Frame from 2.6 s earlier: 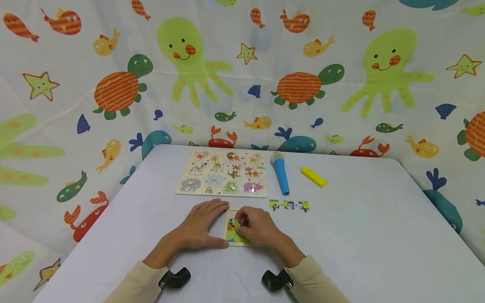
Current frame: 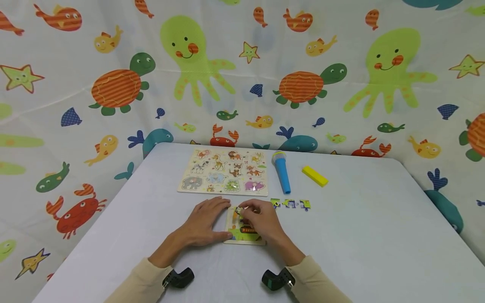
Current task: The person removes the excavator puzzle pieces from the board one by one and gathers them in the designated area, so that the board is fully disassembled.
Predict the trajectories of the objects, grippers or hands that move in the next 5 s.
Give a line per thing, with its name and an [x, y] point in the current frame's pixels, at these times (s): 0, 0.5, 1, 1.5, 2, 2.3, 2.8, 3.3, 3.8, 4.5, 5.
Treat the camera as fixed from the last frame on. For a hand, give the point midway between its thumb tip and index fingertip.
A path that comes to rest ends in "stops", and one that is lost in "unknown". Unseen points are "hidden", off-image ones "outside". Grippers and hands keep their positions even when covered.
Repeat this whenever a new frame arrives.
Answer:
green and orange jigsaw piece: [240, 212] [252, 203] [269, 204] [274, 211] [276, 216] [276, 217] [276, 217] [275, 217] hidden hidden hidden
right hand: [236, 210] [251, 200] [268, 201] [275, 208] [275, 213] [275, 214] [275, 216] [273, 215] [262, 210] [243, 222] [241, 226]

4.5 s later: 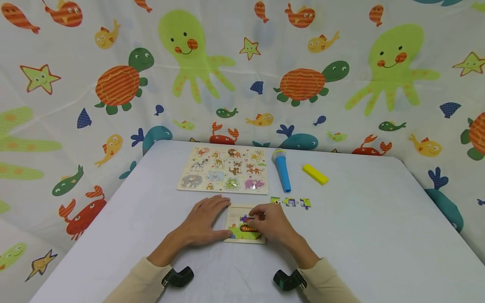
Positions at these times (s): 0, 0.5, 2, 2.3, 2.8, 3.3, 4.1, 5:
purple and red jigsaw piece: [246, 221] [246, 220] [255, 214] [266, 210] [290, 208] [292, 214] stops
right hand: [243, 221] [241, 224] [253, 214] [265, 209] [290, 205] [292, 209] [291, 212] [289, 218]

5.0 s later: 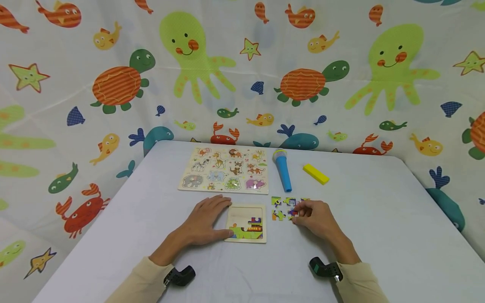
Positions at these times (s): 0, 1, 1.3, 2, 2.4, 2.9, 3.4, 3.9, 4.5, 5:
purple and green striped jigsaw piece: [255, 222] [255, 222] [255, 222] [255, 222] [255, 222] [255, 222] [255, 221] [256, 221] [259, 218] [278, 210]
right hand: [290, 217] [287, 212] [276, 213] [250, 223] [249, 224] [249, 224] [248, 224] [249, 224] [252, 220] [272, 212]

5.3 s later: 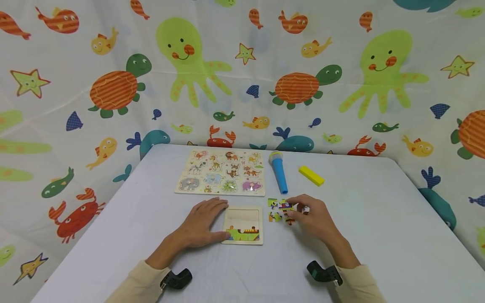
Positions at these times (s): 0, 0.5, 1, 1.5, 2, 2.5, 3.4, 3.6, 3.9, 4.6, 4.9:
purple and green striped jigsaw piece: [286, 207] [302, 209] [304, 216] stops
right hand: [283, 208] [300, 210] [301, 216] [301, 219] [301, 218] [302, 216] [255, 221] [243, 224] [228, 229] [226, 236] [226, 235]

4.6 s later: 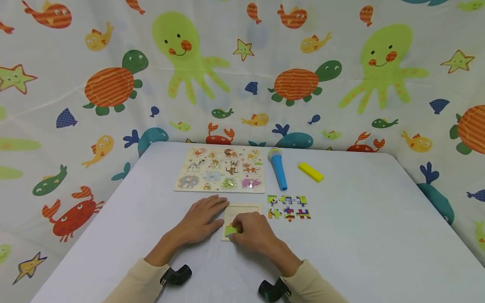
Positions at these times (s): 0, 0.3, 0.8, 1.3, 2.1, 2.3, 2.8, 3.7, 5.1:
green and blue corner jigsaw piece: [230, 231] [231, 231] [230, 230] [231, 230] [248, 218] [254, 216] [271, 217] [275, 227] [274, 229]
right hand: [226, 234] [226, 233] [229, 231] [229, 227] [245, 215] [251, 213] [269, 213] [273, 224] [272, 227]

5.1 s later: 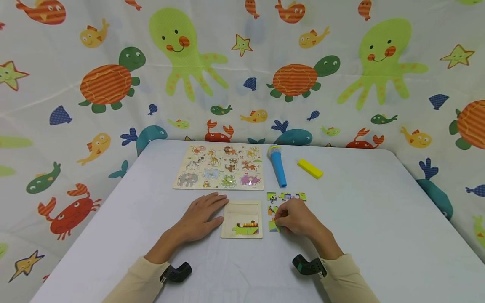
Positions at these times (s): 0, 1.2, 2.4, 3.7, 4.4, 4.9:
lime green edge jigsaw piece: [241, 230] [241, 229] [240, 228] [283, 214] [289, 223] [289, 226]
right hand: [272, 224] [241, 229] [241, 229] [282, 211] [289, 219] [290, 224]

